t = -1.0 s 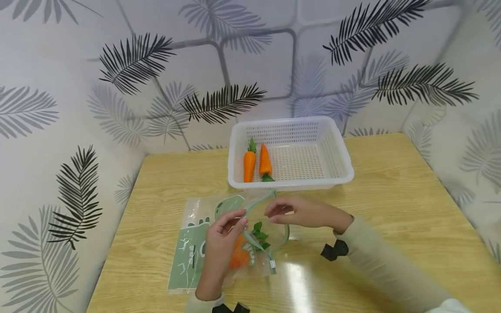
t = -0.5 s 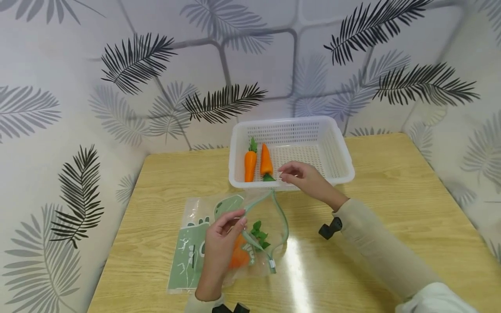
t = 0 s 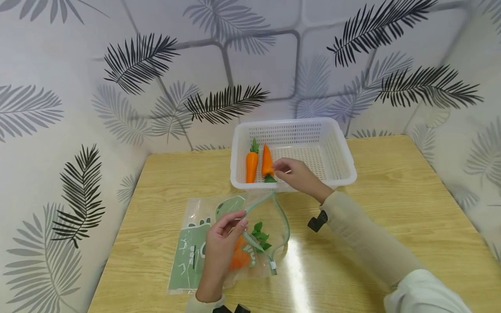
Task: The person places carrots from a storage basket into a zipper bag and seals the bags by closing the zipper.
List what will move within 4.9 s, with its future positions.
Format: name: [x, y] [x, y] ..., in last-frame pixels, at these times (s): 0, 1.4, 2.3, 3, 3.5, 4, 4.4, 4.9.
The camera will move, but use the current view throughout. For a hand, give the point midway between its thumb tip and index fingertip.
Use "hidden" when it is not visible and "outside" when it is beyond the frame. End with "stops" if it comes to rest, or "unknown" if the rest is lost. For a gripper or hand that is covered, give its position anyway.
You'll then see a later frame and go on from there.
orange carrot with dark green top: [268, 163] [266, 160] [272, 165] [292, 157] [305, 158] [312, 188] [290, 201] [266, 215]
right hand: [272, 169] [261, 169] [272, 168] [292, 154] [313, 155] [319, 176] [300, 194] [274, 211]

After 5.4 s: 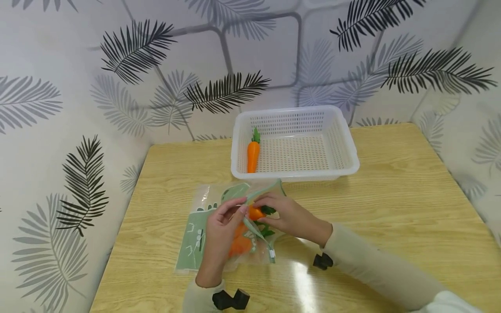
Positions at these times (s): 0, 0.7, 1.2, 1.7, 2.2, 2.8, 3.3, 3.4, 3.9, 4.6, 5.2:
orange carrot with dark green top: [254, 213] hidden hidden hidden [237, 215] [233, 217] [231, 218] [230, 219] [231, 220] hidden hidden
left hand: [248, 200] [251, 200] [252, 200] [246, 199] [241, 198] [237, 199] [234, 200] [234, 200] [236, 202] stops
right hand: [257, 211] [249, 212] [244, 215] [247, 214] [263, 208] [283, 165] [267, 143] [264, 141] [259, 137] [252, 144] [250, 149]

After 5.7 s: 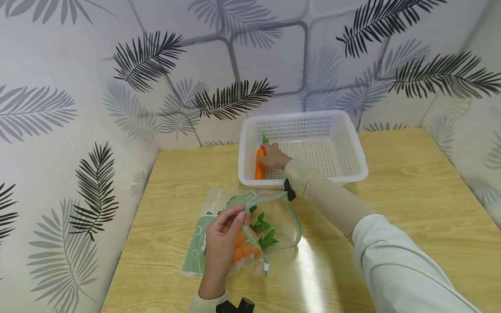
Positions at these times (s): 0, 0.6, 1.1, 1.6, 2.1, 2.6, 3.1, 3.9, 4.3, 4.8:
orange carrot with leafy green top: [261, 161] [263, 160] [260, 157] [262, 155] [271, 151] [283, 148] [306, 158] [297, 199] [272, 216] [255, 219]
right hand: [260, 152] [264, 152] [261, 147] [264, 143] [271, 143] [286, 142] [312, 154] [303, 199] [277, 216] [259, 217]

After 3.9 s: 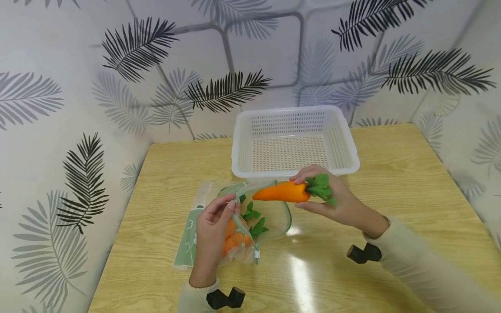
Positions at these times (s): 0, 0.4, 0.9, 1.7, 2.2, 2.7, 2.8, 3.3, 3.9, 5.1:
clear zipper bag with green print: [235, 225] [233, 225] [235, 224] [237, 225] [237, 224] [243, 222] [246, 222] [263, 222] [270, 225] [306, 201]
orange carrot with dark green top: hidden hidden hidden hidden hidden [238, 210] [242, 210] [254, 211] [264, 203] [311, 204]
orange carrot with leafy green top: [290, 191] [264, 209] [248, 211] hidden hidden [238, 225] [241, 225] [253, 224] [267, 221] hidden
left hand: [238, 197] [238, 197] [240, 198] [242, 198] [240, 197] [237, 193] [239, 192] [249, 187] [250, 187] [265, 206]
right hand: [295, 192] [270, 209] [252, 210] [240, 209] [249, 214] [289, 180] [294, 173] [297, 179] [305, 187] [355, 156]

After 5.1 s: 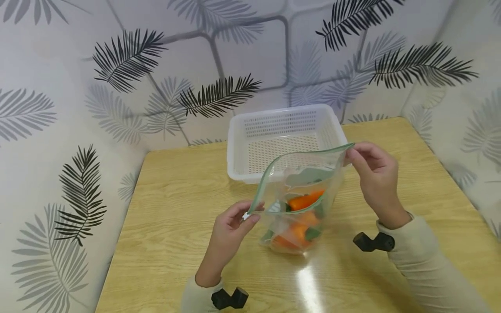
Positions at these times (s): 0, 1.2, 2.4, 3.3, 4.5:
clear zipper bag with green print: [298, 199] [298, 196] [304, 196] [306, 214] [309, 208]
left hand: [260, 206] [232, 185] [240, 186] [264, 192] [260, 191]
right hand: [343, 152] [359, 153] [370, 138] [258, 189] [289, 183]

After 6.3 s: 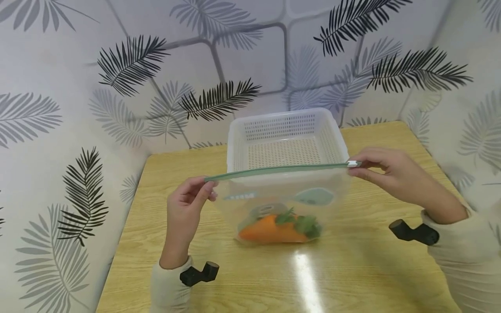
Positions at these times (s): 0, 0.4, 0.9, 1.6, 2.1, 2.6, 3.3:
clear zipper bag with green print: [279, 202] [252, 204] [197, 198] [174, 175] [178, 147] [177, 151] hidden
left hand: [216, 182] [187, 181] [139, 173] [121, 149] [135, 124] [134, 142] unknown
right hand: [344, 171] [313, 172] [254, 168] [217, 144] [219, 121] [214, 139] unknown

